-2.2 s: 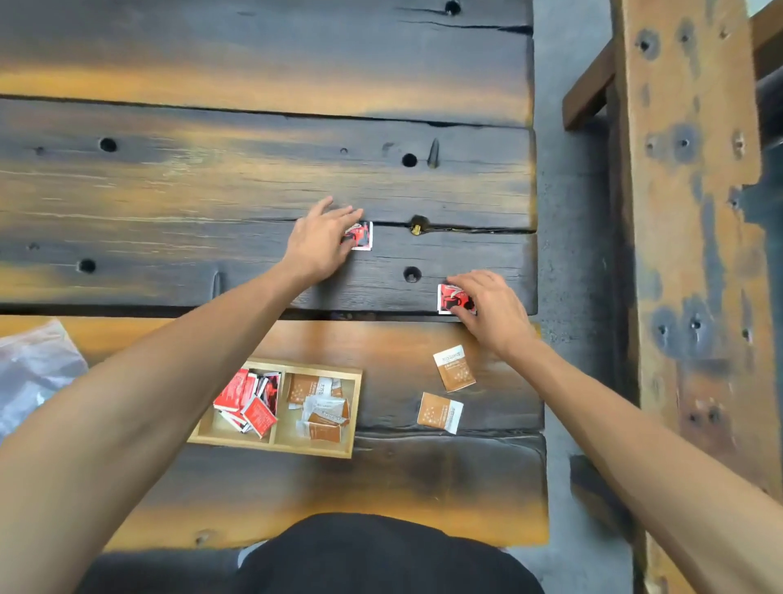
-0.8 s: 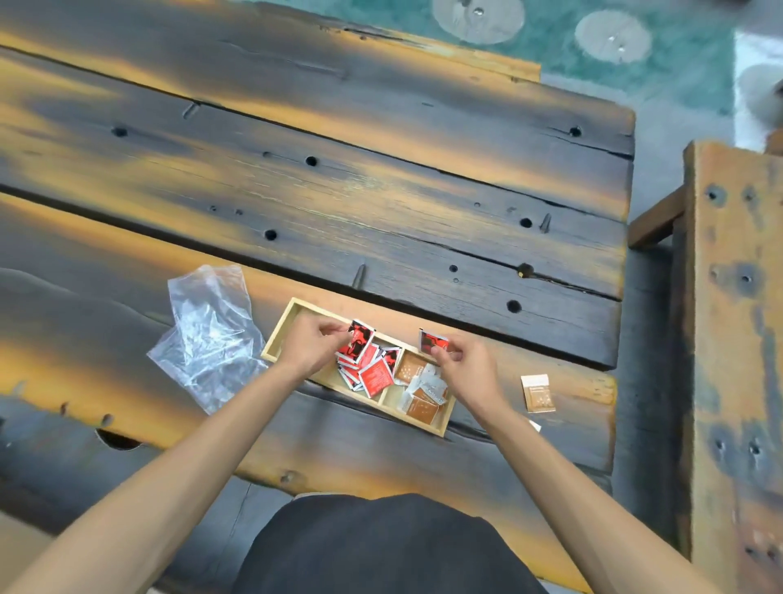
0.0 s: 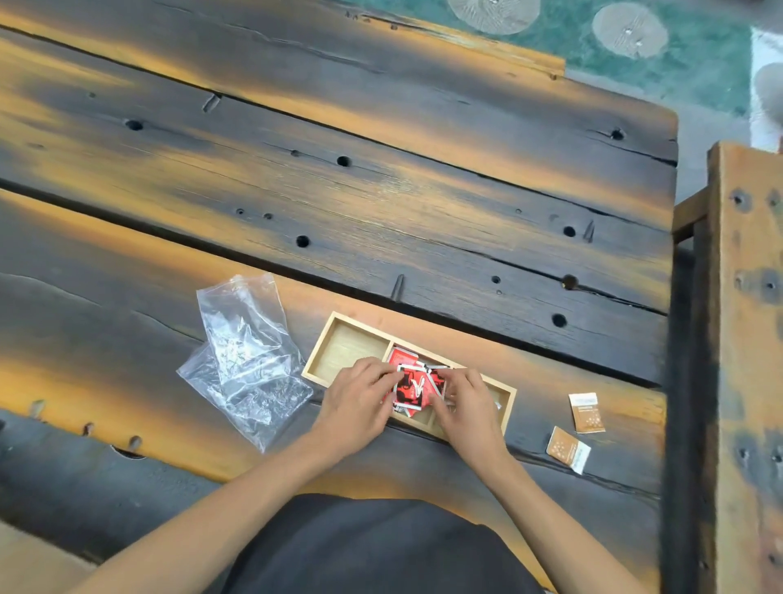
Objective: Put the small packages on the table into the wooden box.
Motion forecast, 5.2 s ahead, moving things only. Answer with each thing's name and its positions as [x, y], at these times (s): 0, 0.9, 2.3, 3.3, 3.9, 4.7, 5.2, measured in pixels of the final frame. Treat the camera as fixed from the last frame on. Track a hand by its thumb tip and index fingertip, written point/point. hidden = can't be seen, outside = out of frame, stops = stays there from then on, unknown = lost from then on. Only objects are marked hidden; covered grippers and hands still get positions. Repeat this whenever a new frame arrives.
brown and white packet: [586, 413] [586, 413] [586, 413] [588, 419] [533, 417] [479, 404] hidden
brown and white packet: [568, 449] [568, 449] [568, 449] [580, 453] [490, 415] hidden hidden
left hand: [391, 395]/[398, 377] [408, 433]/[417, 391] [560, 481]/[574, 433] [570, 447]/[570, 441] [476, 419]/[470, 417] [459, 413]/[454, 412] [474, 439]/[469, 396]
right hand: [431, 393]/[438, 375] [424, 429]/[435, 392] [604, 452]/[610, 417] [594, 416]/[593, 408] [537, 418]/[542, 418] [492, 411]/[483, 412] [500, 415]/[497, 403]

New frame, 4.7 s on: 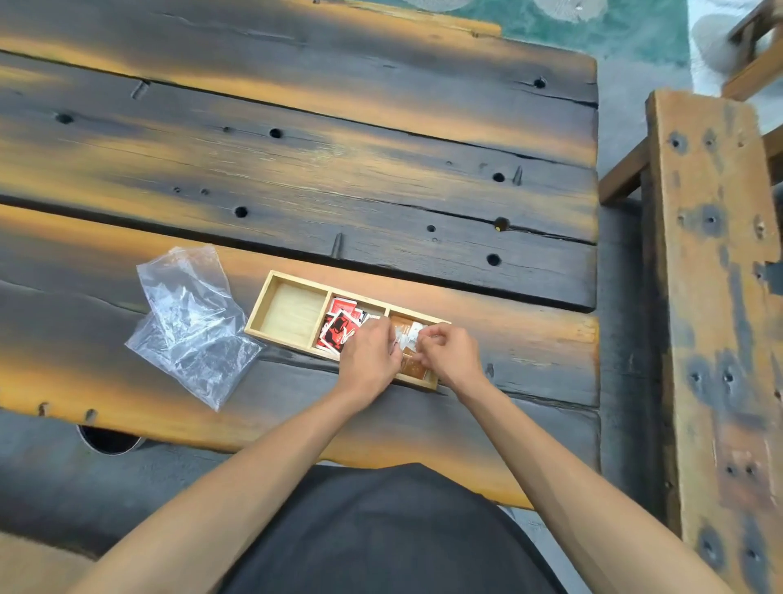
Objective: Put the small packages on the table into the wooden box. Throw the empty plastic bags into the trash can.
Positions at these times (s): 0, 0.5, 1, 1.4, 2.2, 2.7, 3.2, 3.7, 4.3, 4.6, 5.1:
clear plastic bags: [192, 325] [192, 325] [192, 325] [192, 325] [195, 325] [182, 336] [183, 339] [182, 352] [133, 404] [69, 442] outside
left hand: [394, 347]/[389, 345] [409, 367]/[404, 330] [357, 372]/[345, 323] [226, 374]/[201, 327] [143, 334]/[138, 340] [180, 388]/[180, 390] [160, 372]/[162, 380] [134, 356]/[152, 373] [109, 436]/[104, 435] [53, 480]/[50, 469] outside
right hand: [426, 342]/[417, 343] [430, 341]/[429, 334] [396, 369]/[414, 321] [306, 361]/[313, 314] [214, 297]/[241, 284] [210, 333]/[207, 301] [166, 316]/[209, 313] [184, 334]/[192, 338] [134, 371]/[134, 365] [55, 431]/[67, 416] outside

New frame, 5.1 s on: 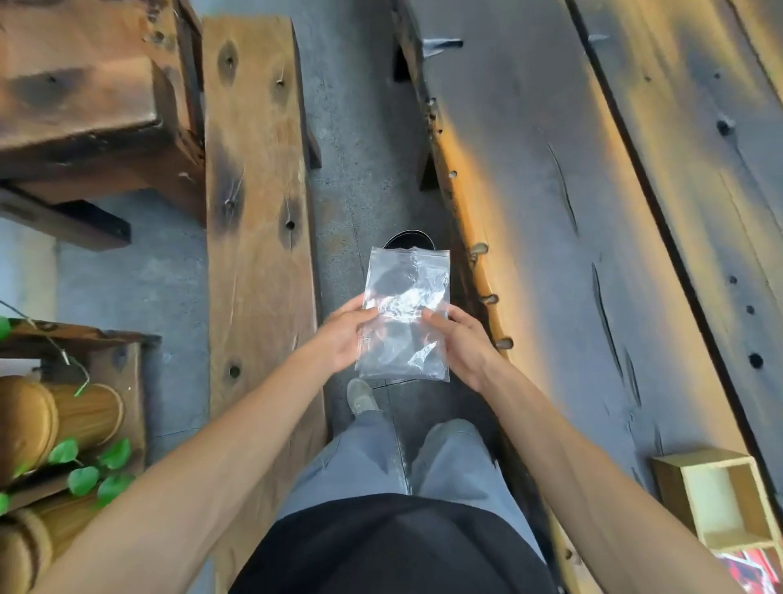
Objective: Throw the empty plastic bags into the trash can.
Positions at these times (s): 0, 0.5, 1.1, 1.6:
clear plastic bags: [406, 314] [399, 278] [402, 278] [394, 285]
left hand: [382, 319]/[373, 302] [375, 283]/[364, 278] [384, 287]/[381, 272] [376, 293]/[378, 280]
right hand: [423, 319]/[421, 313] [421, 284]/[415, 287] [425, 296]/[423, 290] [414, 298]/[417, 294]

